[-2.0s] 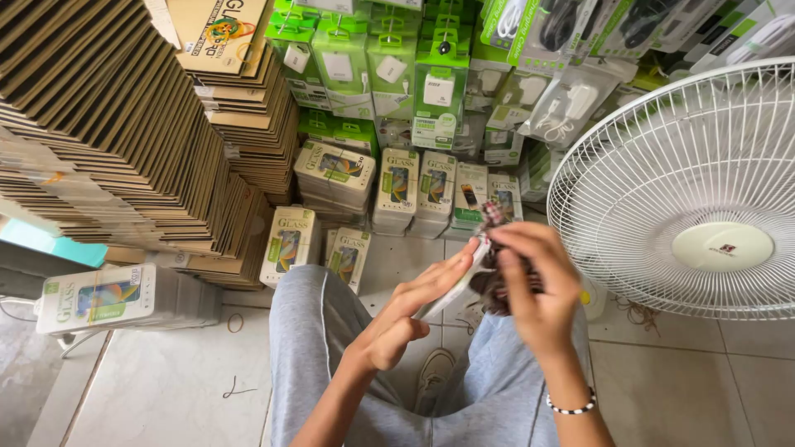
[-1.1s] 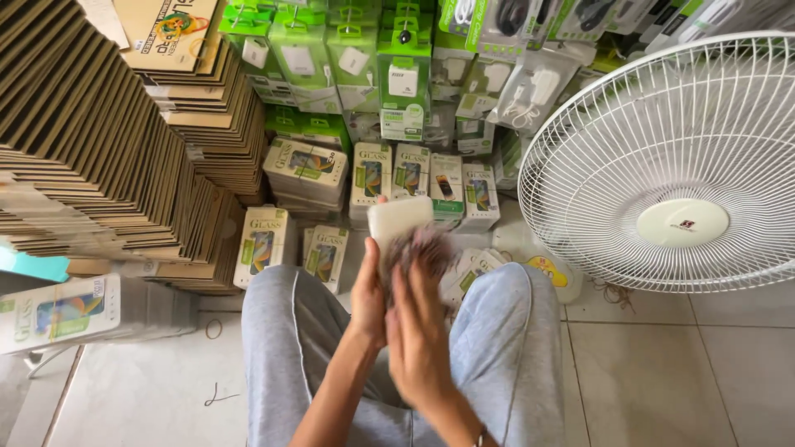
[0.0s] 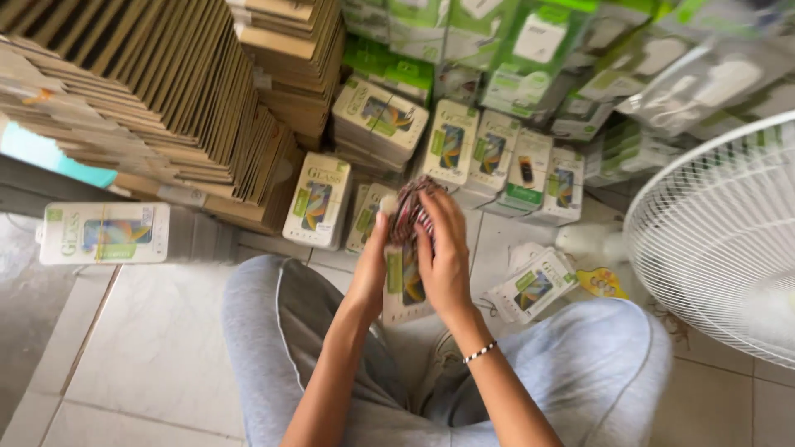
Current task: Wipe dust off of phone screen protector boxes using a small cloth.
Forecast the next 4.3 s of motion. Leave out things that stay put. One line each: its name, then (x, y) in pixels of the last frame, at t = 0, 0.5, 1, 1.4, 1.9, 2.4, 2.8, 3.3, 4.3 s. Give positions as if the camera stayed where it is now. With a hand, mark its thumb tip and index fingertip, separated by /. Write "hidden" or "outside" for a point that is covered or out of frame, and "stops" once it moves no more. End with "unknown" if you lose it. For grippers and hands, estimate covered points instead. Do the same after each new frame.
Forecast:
red checkered cloth: (412, 214) (411, 214) (513, 304) (493, 320) (562, 257) (569, 249) (591, 245) (514, 289) (517, 331)
tempered glass screen protector box: (404, 267) (384, 208) (369, 225) stops
tempered glass screen protector box: (533, 287) (533, 287) (533, 287) (529, 284) (530, 245) (511, 287) (517, 282) (513, 256) (475, 273)
left hand: (379, 217)/(410, 213) (376, 219)/(380, 196) (468, 251)/(480, 237) (510, 289)/(514, 270) (516, 248)/(529, 217) (488, 248)/(532, 249) (495, 248)/(546, 249) (454, 240)/(536, 264) (421, 237)/(495, 225)
right hand: (421, 225)/(426, 194) (415, 215)/(421, 210) (533, 291)/(537, 302) (515, 310)/(525, 312) (564, 241)/(597, 251) (566, 236)/(575, 206) (587, 238)/(609, 198) (478, 335)/(488, 292) (530, 337)/(534, 302)

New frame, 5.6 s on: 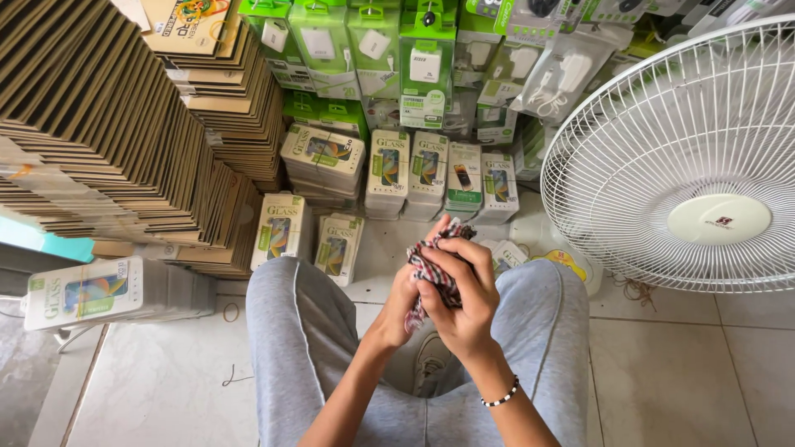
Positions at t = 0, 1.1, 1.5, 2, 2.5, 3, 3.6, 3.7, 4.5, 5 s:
red checkered cloth: (437, 267) (460, 260) (467, 262) (465, 313) (430, 246) (382, 274) (360, 265) (369, 262) (470, 299) (446, 289)
tempered glass screen protector box: (420, 279) (441, 262) (445, 260) (383, 243) (413, 259) (375, 237) (336, 232) (335, 228) (334, 243) (334, 243)
tempered glass screen protector box: (507, 257) (507, 257) (507, 257) (507, 257) (507, 257) (507, 257) (507, 257) (507, 257) (488, 264) (446, 256)
left hand: (410, 273)/(444, 221) (446, 281)/(456, 222) (436, 294)/(456, 228) (319, 211)/(373, 189) (375, 219)/(419, 206) (355, 215)/(376, 213) (343, 240)/(330, 225) (344, 246)/(335, 230) (466, 281)/(469, 257) (439, 264)/(438, 267)
right hand: (421, 276)/(432, 250) (456, 270)/(458, 257) (482, 235)/(478, 226) (467, 298)/(467, 289) (420, 234)/(415, 195) (376, 260)/(381, 247) (357, 246)/(359, 243) (370, 244)/(375, 238) (478, 284)/(489, 292) (462, 270)/(463, 274)

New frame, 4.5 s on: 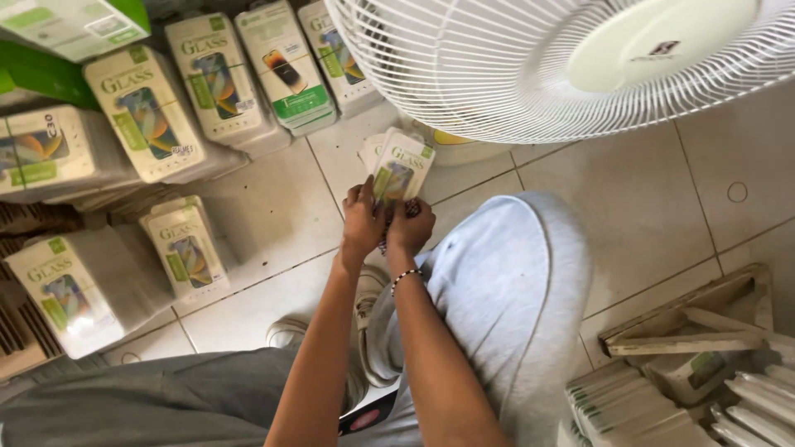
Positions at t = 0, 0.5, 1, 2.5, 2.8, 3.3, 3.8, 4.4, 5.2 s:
red checkered cloth: (397, 221) (363, 230) (121, 295) (230, 233) (158, 422) outside (257, 414) outside (152, 427)
tempered glass screen protector box: (397, 174) (340, 196) (201, 230) (217, 370) (176, 331) (148, 346) (194, 317) (147, 425) (229, 384)
left hand: (381, 208)/(369, 177) (336, 211)/(340, 209) (187, 254)/(170, 198) (55, 386)/(203, 269) (16, 366)/(163, 260) (23, 363)/(133, 280) (64, 325)/(157, 258) (58, 402)/(42, 315) (157, 414)/(230, 282)
right hand: (399, 200)/(417, 199) (369, 199)/(375, 199) (132, 296)/(89, 257) (318, 239)/(227, 151) (217, 409)/(88, 415) (222, 435)/outside (291, 402)/(244, 366) outside (185, 378)/(62, 392)

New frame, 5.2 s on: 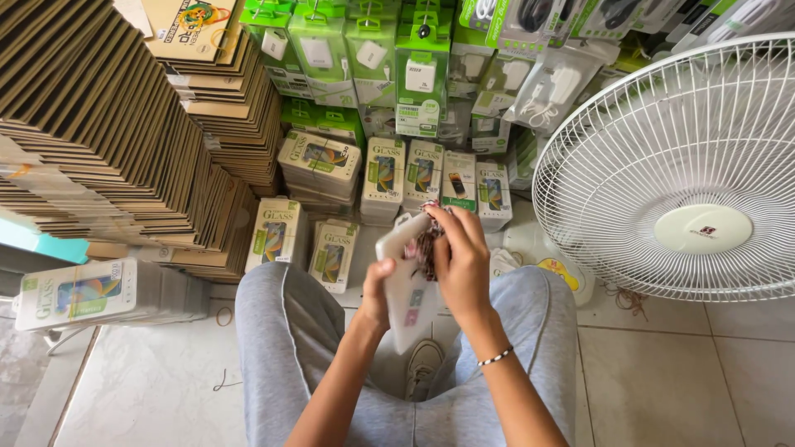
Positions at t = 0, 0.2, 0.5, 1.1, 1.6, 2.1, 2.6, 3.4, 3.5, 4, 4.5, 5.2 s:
red checkered cloth: (427, 246) (438, 224) (369, 262) (413, 275) (365, 247) (358, 262) (380, 238) (418, 217) (422, 222) (430, 233) (425, 344) (395, 319)
tempered glass screen protector box: (409, 281) (405, 274) (386, 247) (381, 270) (357, 287) (339, 247) (328, 248) stops
left hand: (390, 264)/(424, 240) (361, 221)/(414, 207) (335, 219)/(399, 201) (367, 242)/(355, 216) (335, 259)/(364, 251) (326, 239)/(314, 226) (382, 249)/(359, 228) (390, 185)/(387, 176) (394, 180)/(398, 169) (331, 213)/(332, 199) (283, 285)/(284, 237) (326, 282)/(324, 273)
right hand: (448, 236)/(433, 206) (461, 221)/(447, 191) (366, 294)/(370, 251) (410, 291)/(414, 295) (365, 241)/(367, 212) (359, 249)/(362, 253) (386, 223)/(388, 222) (430, 229)/(441, 218) (444, 248)/(450, 236) (487, 195)/(478, 186) (549, 287)/(550, 247) (479, 254)/(490, 233)

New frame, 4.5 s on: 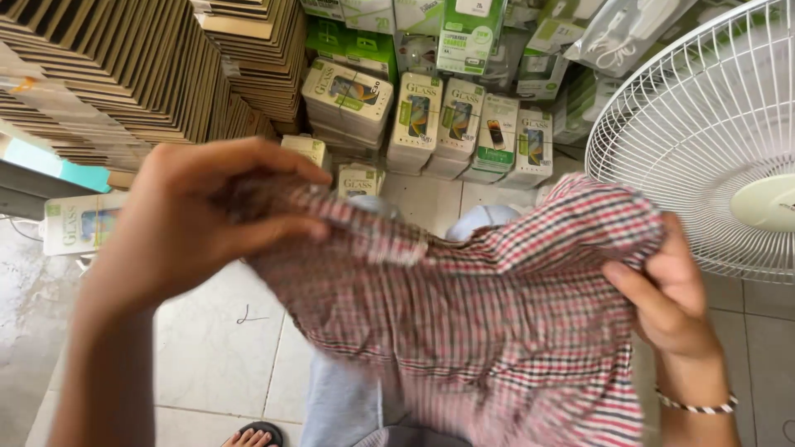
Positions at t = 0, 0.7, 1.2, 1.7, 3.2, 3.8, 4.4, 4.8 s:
red checkered cloth: (472, 317) (427, 282) (440, 321) (444, 352) (484, 340) (463, 302) (582, 269) (532, 278)
left hand: (318, 238)/(321, 180) (356, 235)/(354, 225) (353, 298)/(344, 275) (334, 376)/(343, 369) (482, 359)/(473, 351) (429, 301)/(424, 268) (579, 226)/(562, 201) (508, 257)/(497, 235)
right hand: (614, 264)/(623, 218) (525, 218)/(541, 196) (508, 302)/(509, 275) (573, 380)/(569, 366) (481, 356)/(507, 283) (473, 298)/(476, 278) (594, 263)/(584, 253) (538, 271)/(534, 273)

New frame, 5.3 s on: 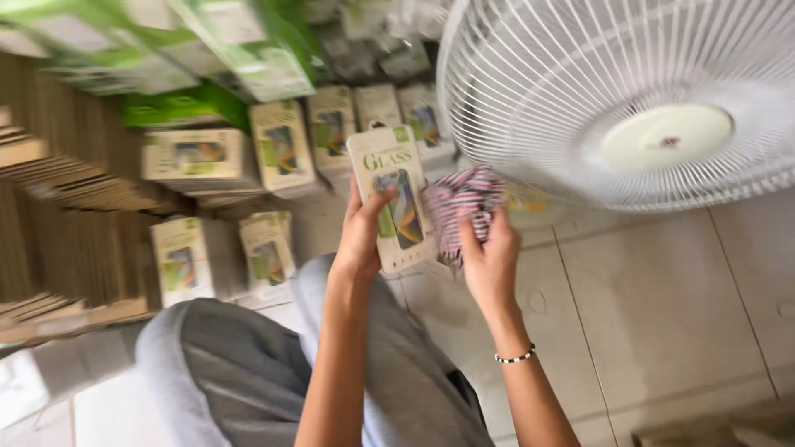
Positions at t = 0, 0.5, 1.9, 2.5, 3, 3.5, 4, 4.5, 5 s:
red checkered cloth: (466, 209) (248, 242) (212, 344) (262, 378) (221, 318) (288, 368) (289, 371) (232, 409) (215, 294)
tempered glass screen protector box: (393, 199) (267, 255) (222, 272) (210, 295) (263, 270) (285, 284) (312, 264) (261, 274) (313, 313)
left hand: (391, 191)/(376, 158) (224, 235)/(291, 187) (164, 271)/(248, 216) (146, 282)/(223, 218) (185, 287)/(264, 225) (237, 256)/(283, 225) (291, 247)/(317, 240) (241, 258)/(250, 220) (284, 274)/(326, 244)
right hand: (464, 214)/(473, 208) (265, 255)/(228, 222) (234, 363)/(200, 320) (278, 396)/(238, 367) (240, 339)/(200, 311) (306, 395)/(260, 375) (314, 387)/(261, 379) (252, 436)/(225, 412) (233, 308)/(212, 280)

